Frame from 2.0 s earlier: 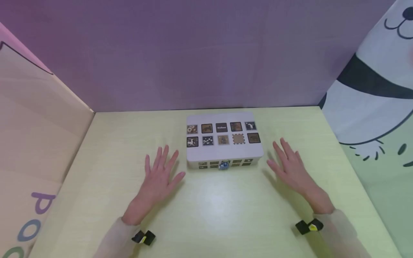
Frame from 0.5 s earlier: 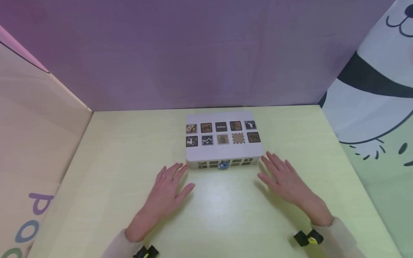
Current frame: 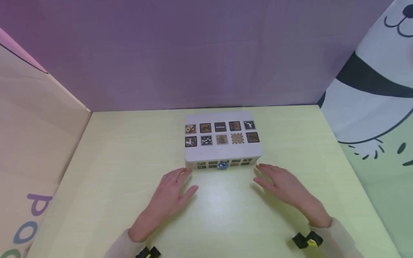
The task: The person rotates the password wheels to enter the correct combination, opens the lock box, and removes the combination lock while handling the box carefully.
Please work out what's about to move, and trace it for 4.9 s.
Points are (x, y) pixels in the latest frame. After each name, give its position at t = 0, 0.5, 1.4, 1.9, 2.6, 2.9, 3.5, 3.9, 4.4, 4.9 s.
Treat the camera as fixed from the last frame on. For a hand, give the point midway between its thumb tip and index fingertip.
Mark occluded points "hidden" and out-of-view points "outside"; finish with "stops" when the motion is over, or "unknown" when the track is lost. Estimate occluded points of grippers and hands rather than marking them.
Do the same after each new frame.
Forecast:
left hand: (195, 178) (200, 178) (206, 177) (209, 176) (214, 176) (217, 175) (220, 173) (222, 172) stops
right hand: (257, 172) (250, 173) (240, 173) (237, 173) (233, 174) (231, 173) stops

